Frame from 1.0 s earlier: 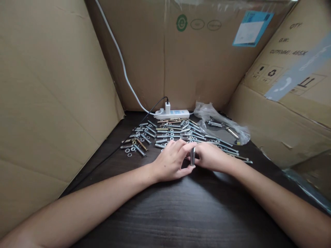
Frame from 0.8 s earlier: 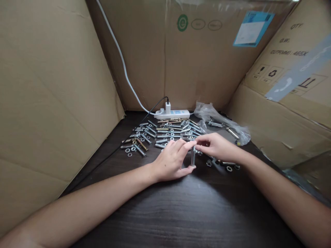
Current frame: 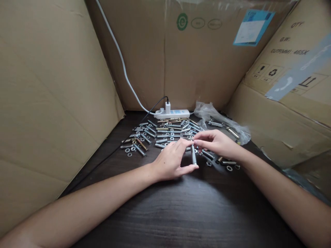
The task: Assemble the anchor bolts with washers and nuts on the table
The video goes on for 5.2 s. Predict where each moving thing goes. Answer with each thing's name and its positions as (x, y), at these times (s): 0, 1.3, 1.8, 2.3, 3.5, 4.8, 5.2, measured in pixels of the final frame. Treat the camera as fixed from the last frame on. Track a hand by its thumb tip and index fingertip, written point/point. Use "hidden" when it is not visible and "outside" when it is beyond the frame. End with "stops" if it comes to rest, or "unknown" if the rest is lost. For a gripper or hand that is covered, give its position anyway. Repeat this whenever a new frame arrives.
silver sleeve anchor bolt: (194, 155) (189, 153) (211, 191) (211, 190) hidden hidden (197, 168)
silver hex nut: (209, 163) (209, 163) (209, 163) (209, 163) (209, 163) (209, 164) (208, 148)
left hand: (197, 169)/(196, 145) (189, 162)/(192, 143) (206, 198)/(217, 197) (206, 203)/(216, 195) (204, 196)/(214, 187) (202, 195)/(211, 182) (197, 179)/(202, 159)
right hand: (195, 143)/(191, 146) (201, 147)/(200, 150) (202, 147)/(201, 148) (204, 152)/(201, 153) (208, 151)/(204, 153) (213, 165)/(212, 166) (208, 152)/(208, 151)

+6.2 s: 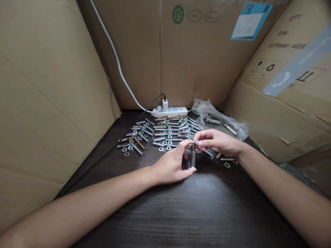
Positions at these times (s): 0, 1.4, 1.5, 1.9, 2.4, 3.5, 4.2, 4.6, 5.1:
silver hex nut: (197, 143) (195, 142) (195, 140) (192, 139) (193, 141) (187, 146) (191, 147) stops
left hand: (195, 172)/(196, 144) (193, 169)/(196, 146) (193, 168)/(195, 144) (193, 166)/(194, 143) (193, 167)/(194, 148) (189, 168)/(191, 146) (192, 171)/(194, 147) stops
right hand: (197, 146)/(195, 145) (194, 140)/(193, 144) (193, 138)/(194, 143) (191, 137)/(193, 143) (190, 139)/(194, 143) (189, 148)/(186, 148) (191, 149)/(189, 148) (192, 149)/(191, 148) (193, 149)/(192, 149)

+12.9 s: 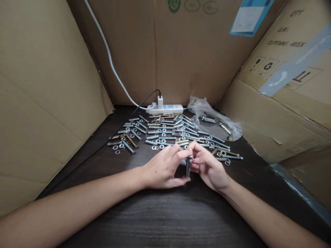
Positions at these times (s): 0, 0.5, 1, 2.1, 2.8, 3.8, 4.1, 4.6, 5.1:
left hand: (188, 179)/(193, 156) (189, 180)/(194, 155) (188, 179)/(193, 151) stops
right hand: (194, 161)/(193, 156) (195, 156)/(190, 157) (192, 155)/(188, 154) stops

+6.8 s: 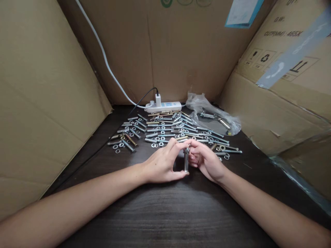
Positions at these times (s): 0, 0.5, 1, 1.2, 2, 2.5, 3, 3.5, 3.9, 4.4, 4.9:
silver sleeve anchor bolt: (186, 161) (186, 161) (187, 161) (187, 161) (187, 161) (187, 161) (187, 163) (190, 153) (187, 153) (185, 149) hidden
silver hex nut: (187, 149) (186, 150) (186, 149) (187, 149) (186, 149) (186, 149) (186, 150) (193, 143) (191, 144) (185, 144) hidden
left hand: (187, 175)/(191, 146) (186, 175)/(191, 145) (188, 176)/(190, 145) (188, 176)/(190, 145) (188, 175)/(189, 146) (188, 176)/(190, 146) (187, 175)/(190, 146) (184, 158)/(181, 161) (187, 163)/(182, 165) (184, 159)/(177, 161) (180, 158)/(182, 158)
right hand: (189, 151)/(186, 149) (187, 151)/(186, 151) (186, 149)/(187, 151) (187, 149)/(190, 152) (185, 149)/(186, 152) (189, 149)/(183, 150) (187, 150)/(189, 153) (193, 143)/(195, 142) (191, 146)/(191, 144) (183, 154)/(184, 155) (212, 125)/(211, 123)

